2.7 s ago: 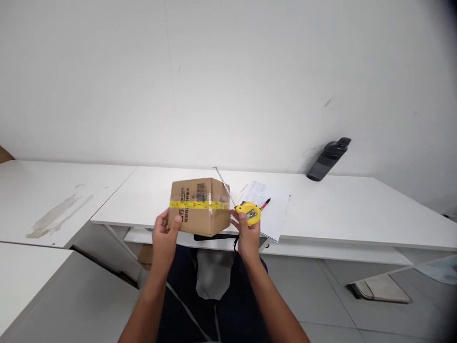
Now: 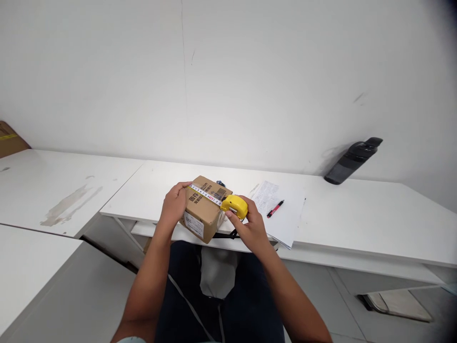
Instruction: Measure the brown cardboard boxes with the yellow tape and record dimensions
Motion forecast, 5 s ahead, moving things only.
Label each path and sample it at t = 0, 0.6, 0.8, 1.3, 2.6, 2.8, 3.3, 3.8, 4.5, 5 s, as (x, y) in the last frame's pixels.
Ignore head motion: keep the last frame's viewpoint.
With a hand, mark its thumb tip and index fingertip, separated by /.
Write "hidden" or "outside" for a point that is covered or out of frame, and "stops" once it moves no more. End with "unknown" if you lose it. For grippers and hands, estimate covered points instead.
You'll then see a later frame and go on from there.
yellow tape measure: (235, 206) (241, 208) (240, 207) (237, 205) (224, 211) (225, 210) (223, 210) (223, 209) (247, 214) (246, 215)
left hand: (184, 190)/(192, 183) (183, 188)/(192, 183) (186, 188)/(194, 182) (184, 188)/(191, 181) (206, 178)/(206, 172) (205, 178)/(205, 174) (205, 177)/(205, 176) (205, 178)/(205, 176) (167, 186)/(172, 182) (189, 219)/(179, 213)
right hand: (228, 212)/(233, 198) (235, 213)/(240, 200) (232, 212)/(238, 200) (230, 210)/(236, 199) (214, 211)/(227, 203) (214, 211)/(227, 203) (213, 210)/(225, 198) (213, 210)/(224, 199) (232, 212)/(248, 195) (239, 215)/(241, 199)

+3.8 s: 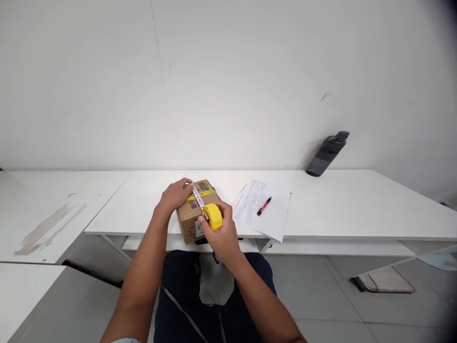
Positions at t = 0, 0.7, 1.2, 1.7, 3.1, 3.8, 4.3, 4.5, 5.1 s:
yellow tape measure: (213, 215) (234, 218) (235, 218) (244, 224) (220, 209) (230, 222) (230, 226) stops
left hand: (192, 185)/(193, 184) (154, 198)/(159, 193) (180, 229)/(169, 224) (179, 213)/(163, 204) (183, 195)/(180, 189) (185, 195)/(183, 190) stops
right hand: (201, 218)/(212, 205) (220, 217)/(234, 198) (227, 220)/(229, 203) (234, 227)/(239, 217) (213, 215)/(218, 201) (222, 225)/(228, 213) (221, 228)/(231, 219) (221, 228)/(232, 221) (220, 229)/(232, 223)

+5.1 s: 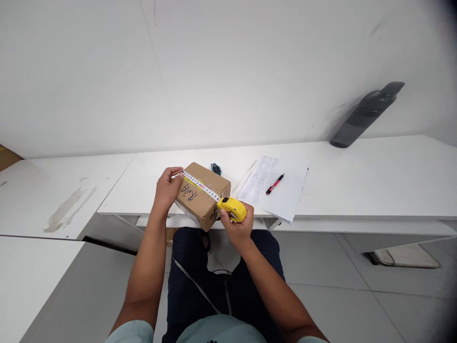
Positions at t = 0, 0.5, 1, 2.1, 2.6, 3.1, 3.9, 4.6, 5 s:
yellow tape measure: (233, 209) (229, 210) (228, 209) (227, 215) (227, 221) (227, 223) (225, 226) (219, 230) (214, 227)
right hand: (221, 210)/(234, 203) (219, 210)/(230, 206) (218, 212)/(226, 208) (218, 217)/(224, 212) (218, 222)/(223, 217) (218, 225)/(223, 223) (217, 227)/(222, 227) (210, 231)/(216, 230) (203, 225)/(205, 221)

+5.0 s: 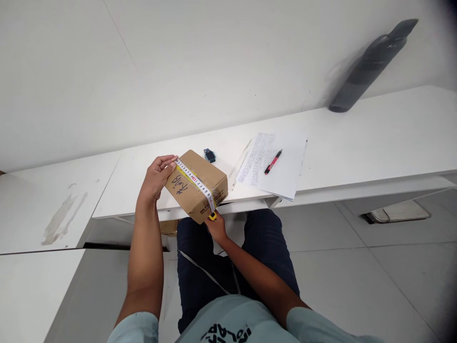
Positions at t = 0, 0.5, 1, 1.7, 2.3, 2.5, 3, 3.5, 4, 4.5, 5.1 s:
yellow tape measure: (213, 216) (210, 216) (210, 223) (220, 232) (231, 245) (233, 248) (259, 253) (275, 266) (293, 281) (309, 291) (332, 293)
right hand: (202, 215)/(204, 210) (198, 215)/(200, 211) (197, 220)/(200, 215) (211, 234)/(214, 230) (223, 247)/(230, 248) (227, 250)/(235, 251) (253, 254)/(255, 246) (267, 266)/(271, 258) (280, 281)/(286, 269) (295, 290)/(302, 270) (312, 294)/(325, 273)

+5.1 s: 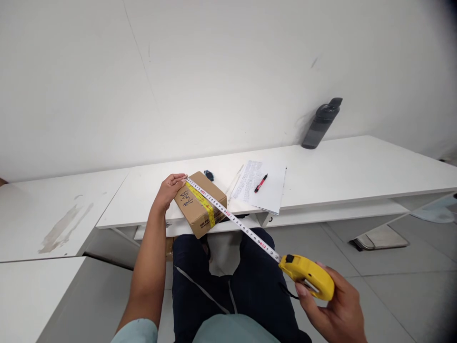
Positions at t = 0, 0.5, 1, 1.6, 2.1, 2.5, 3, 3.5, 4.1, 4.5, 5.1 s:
yellow tape measure: (308, 276) (313, 275) (311, 270) (299, 260) (243, 219) (228, 207) (223, 213) (224, 210) (221, 210) (223, 209) (225, 209)
red and black pen: (261, 183) (261, 183) (261, 183) (261, 183) (261, 183) (261, 183) (261, 183) (261, 183) (255, 181) (271, 182) (272, 183)
right hand: (295, 281)/(306, 268) (301, 278)/(311, 266) (297, 274)/(311, 258) (280, 258)/(305, 245) (233, 223)/(245, 215) (216, 210)/(230, 207) (213, 216)/(224, 213) (218, 221)/(230, 199) (267, 180)/(261, 177) (261, 177)/(262, 183) (262, 179)/(259, 188)

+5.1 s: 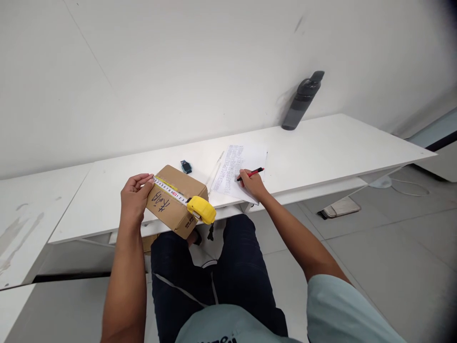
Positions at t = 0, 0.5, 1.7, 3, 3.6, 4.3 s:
yellow tape measure: (202, 210) (203, 208) (202, 211) (204, 205) (187, 231) (209, 196)
red and black pen: (251, 173) (253, 173) (255, 173) (241, 172) (230, 180) (230, 180)
left hand: (154, 179)/(149, 176) (155, 179)/(149, 176) (156, 179)/(149, 176) (152, 181)/(151, 182) stops
right hand: (241, 170)/(238, 180) (243, 170)/(240, 180) (246, 170)/(242, 180) (243, 172)/(246, 159) (188, 248)/(179, 223) (199, 206)/(204, 192)

